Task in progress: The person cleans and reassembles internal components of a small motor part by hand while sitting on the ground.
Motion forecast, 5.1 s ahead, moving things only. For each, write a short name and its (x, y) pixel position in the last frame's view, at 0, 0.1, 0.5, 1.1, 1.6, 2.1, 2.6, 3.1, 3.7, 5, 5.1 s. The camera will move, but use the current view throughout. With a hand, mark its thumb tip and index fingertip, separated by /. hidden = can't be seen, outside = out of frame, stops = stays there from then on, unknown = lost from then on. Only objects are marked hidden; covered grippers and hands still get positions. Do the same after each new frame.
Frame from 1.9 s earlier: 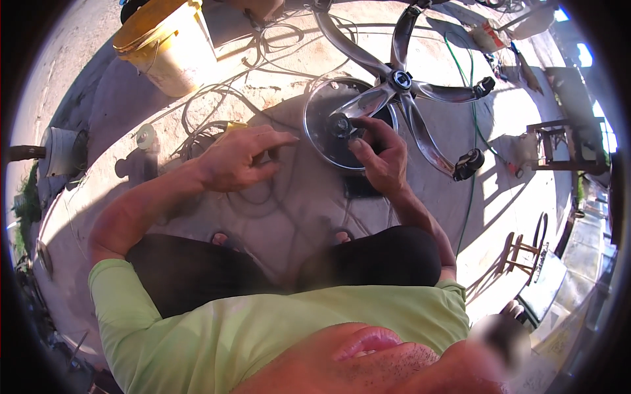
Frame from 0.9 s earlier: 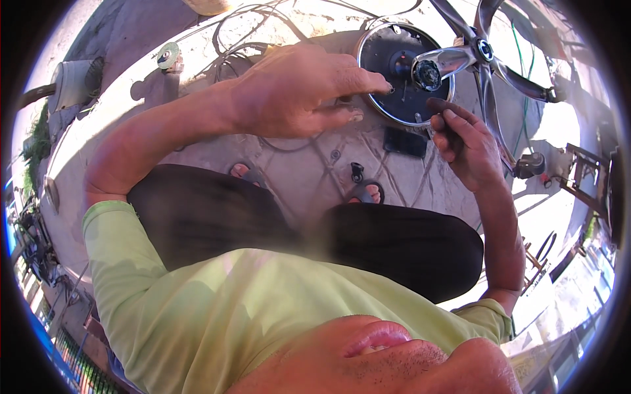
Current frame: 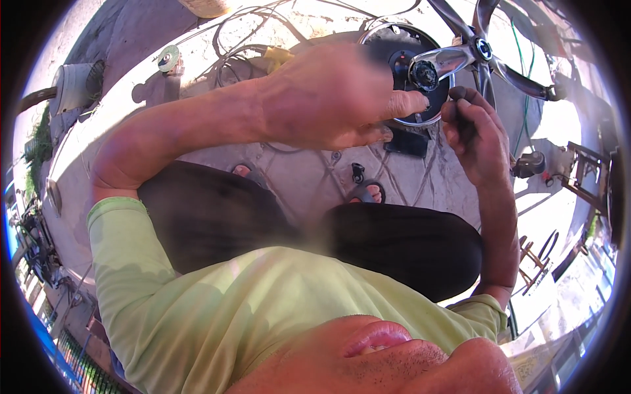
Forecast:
left hand: (377, 130)/(417, 107) (375, 126)/(414, 100) (371, 117)/(406, 88) (363, 113)/(388, 88) (356, 109)/(389, 83) (350, 106)/(386, 82) (348, 103)/(380, 80) (346, 102)/(376, 81) (345, 104)/(373, 81) (343, 99)/(366, 77) (343, 99)/(366, 77)
right hand: (464, 101)/(449, 90) (467, 98)/(452, 87) (473, 83)/(455, 68) (454, 71)/(443, 68) (464, 75)/(448, 66) (449, 78)/(439, 69) (457, 73)/(442, 73) (436, 67)/(431, 73) (464, 95)/(447, 77) (458, 84)/(438, 76) (459, 84)/(438, 76)

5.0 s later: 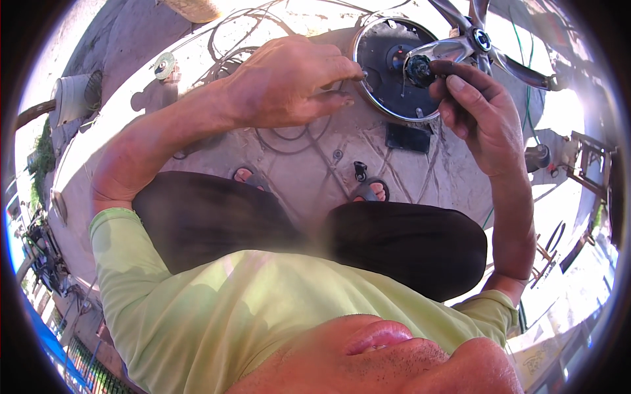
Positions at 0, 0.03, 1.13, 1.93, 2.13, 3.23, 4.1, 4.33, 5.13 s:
right hand: (456, 77)/(435, 69) (456, 76)/(435, 69) (450, 88)/(436, 69) (450, 81)/(439, 80) (441, 73)/(434, 82) (452, 88)/(440, 77) (461, 96)/(445, 91) (460, 94)/(446, 83) (463, 100)/(448, 73)

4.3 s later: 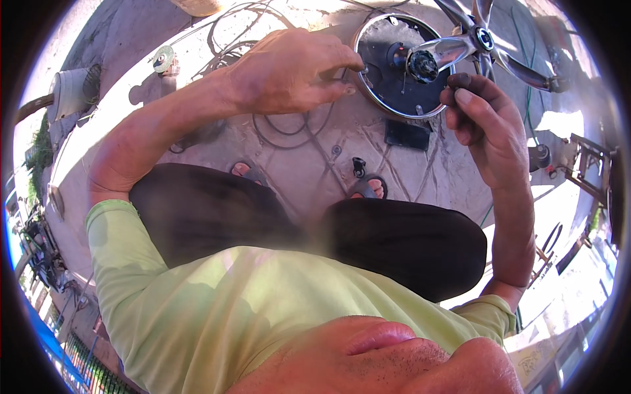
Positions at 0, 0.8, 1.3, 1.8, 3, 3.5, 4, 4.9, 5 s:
left hand: (342, 85)/(363, 63) (334, 85)/(357, 63) (338, 88)/(360, 64) (337, 85)/(358, 63) (338, 88)/(359, 66) (338, 89)/(363, 68) (385, 82)/(421, 36) (417, 85)/(452, 34) (415, 85)/(452, 34)
right hand: (462, 92)/(449, 80) (465, 97)/(450, 70) (464, 88)/(445, 94) (458, 91)/(445, 78) (456, 86)/(439, 71) (458, 88)/(437, 73) (458, 92)/(438, 74) (459, 93)/(438, 81) (466, 90)/(444, 72)

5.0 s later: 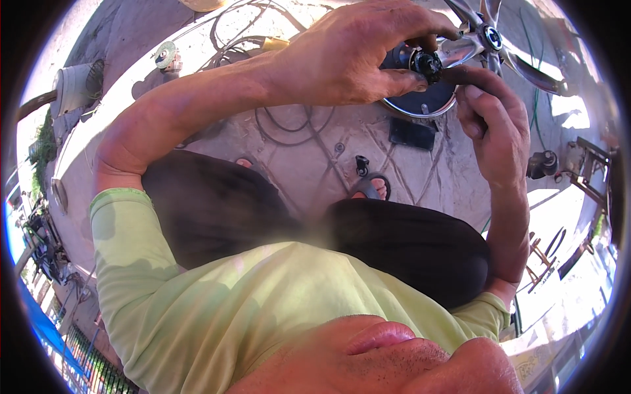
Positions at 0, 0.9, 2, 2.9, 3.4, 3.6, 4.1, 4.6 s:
left hand: (419, 85)/(459, 31) (424, 78)/(440, 66) (395, 63)/(418, 33) (393, 65)/(415, 33) (426, 83)/(442, 41) (426, 81)/(439, 45) (430, 88)/(451, 58) (438, 87)/(465, 50)
right hand: (473, 91)/(450, 71) (458, 91)/(438, 76) (468, 58)/(454, 50) (458, 59)/(444, 47) (439, 79)/(432, 74) (439, 77)/(431, 70) (438, 77)/(432, 74) (441, 80)/(433, 75)

